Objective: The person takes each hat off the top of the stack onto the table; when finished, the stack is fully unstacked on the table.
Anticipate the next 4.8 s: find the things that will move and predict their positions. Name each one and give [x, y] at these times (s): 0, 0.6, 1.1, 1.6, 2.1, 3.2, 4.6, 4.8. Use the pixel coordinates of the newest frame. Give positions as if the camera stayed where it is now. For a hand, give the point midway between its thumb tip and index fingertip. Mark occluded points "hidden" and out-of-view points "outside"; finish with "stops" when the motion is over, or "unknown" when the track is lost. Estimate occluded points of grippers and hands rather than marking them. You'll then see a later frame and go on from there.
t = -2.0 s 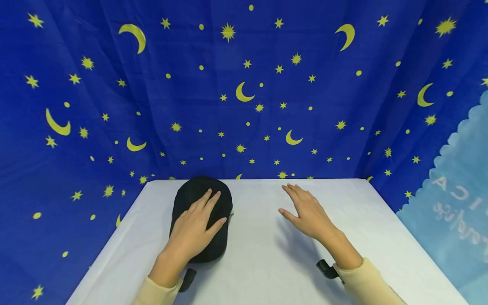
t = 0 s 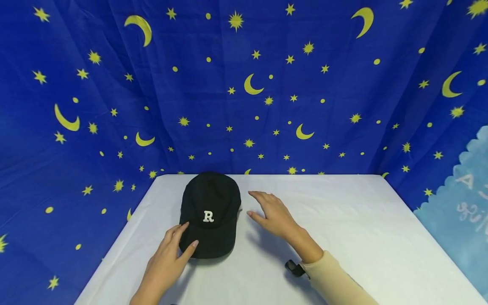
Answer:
left hand: [190, 230] [186, 238] [184, 237] [181, 235] [182, 239] [185, 242] [186, 246] [188, 244]
right hand: [246, 202] [239, 205] [233, 206] [233, 204] [233, 202] [233, 197] [235, 193] [234, 191]

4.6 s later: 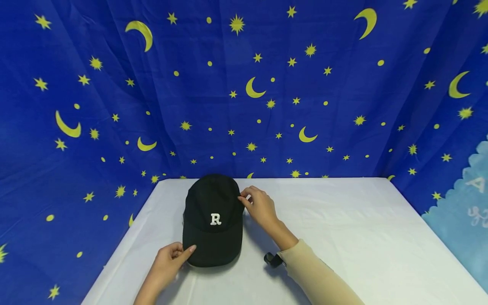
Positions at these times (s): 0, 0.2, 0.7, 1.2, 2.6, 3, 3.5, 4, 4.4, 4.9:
black cap with white R: [213, 219] [213, 219] [213, 215] [212, 212] [226, 206] [230, 204] [237, 203] [244, 203] [251, 205] [260, 208]
left hand: [188, 252] [190, 251] [190, 249] [190, 245] [202, 246] [205, 245] [211, 245] [218, 246] [225, 247] [235, 250]
right hand: [237, 198] [237, 196] [238, 193] [238, 188] [254, 180] [259, 179] [266, 175] [273, 178] [280, 179] [288, 182]

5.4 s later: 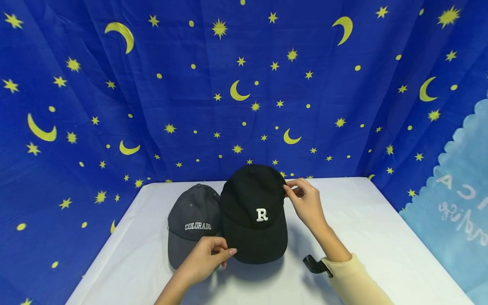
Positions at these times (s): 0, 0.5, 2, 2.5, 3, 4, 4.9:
black cap with white R: [255, 213] [266, 218] [292, 215] [304, 215] [312, 219] [328, 222] [340, 222]
left hand: [230, 256] [244, 261] [271, 255] [283, 254] [293, 255] [310, 256] [323, 255]
right hand: [282, 186] [293, 191] [317, 190] [330, 192] [339, 194] [355, 201] [367, 200]

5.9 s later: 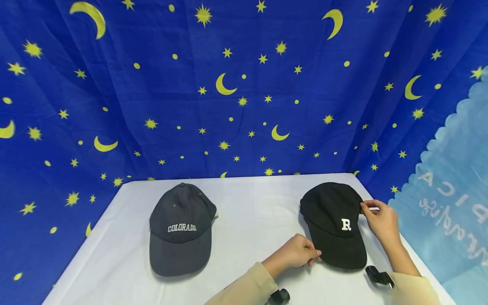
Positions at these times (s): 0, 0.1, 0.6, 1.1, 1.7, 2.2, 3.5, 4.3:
left hand: [318, 258] [319, 259] [318, 258] [316, 258] [315, 258] [315, 258] [317, 259] [303, 250]
right hand: [361, 204] [361, 205] [362, 208] [364, 213] [364, 215] [364, 214] [368, 214] [350, 195]

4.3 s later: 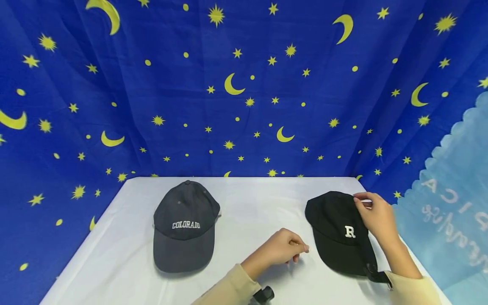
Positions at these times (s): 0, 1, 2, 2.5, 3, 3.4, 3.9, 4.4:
left hand: [307, 251] [270, 244] [233, 244] [204, 239] [165, 241] [159, 253] [155, 256] [155, 256]
right hand: [354, 198] [298, 200] [254, 202] [231, 201] [217, 202] [213, 204] stops

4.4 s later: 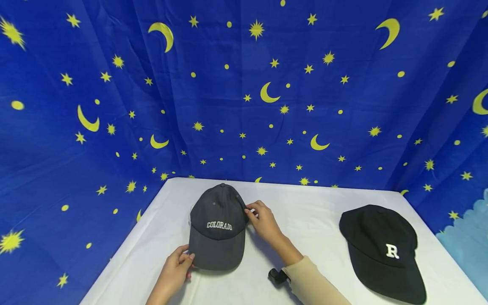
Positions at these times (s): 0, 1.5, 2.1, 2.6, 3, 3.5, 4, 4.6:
dark gray COLORADO cap: [219, 225] [220, 221] [217, 215] [216, 211] [221, 211] [232, 214] [240, 216] [253, 218]
left hand: [190, 251] [196, 249] [192, 244] [191, 240] [196, 241] [206, 246] [214, 247] [227, 251]
right hand: [243, 210] [245, 204] [245, 199] [245, 194] [252, 193] [264, 196] [272, 197] [284, 199]

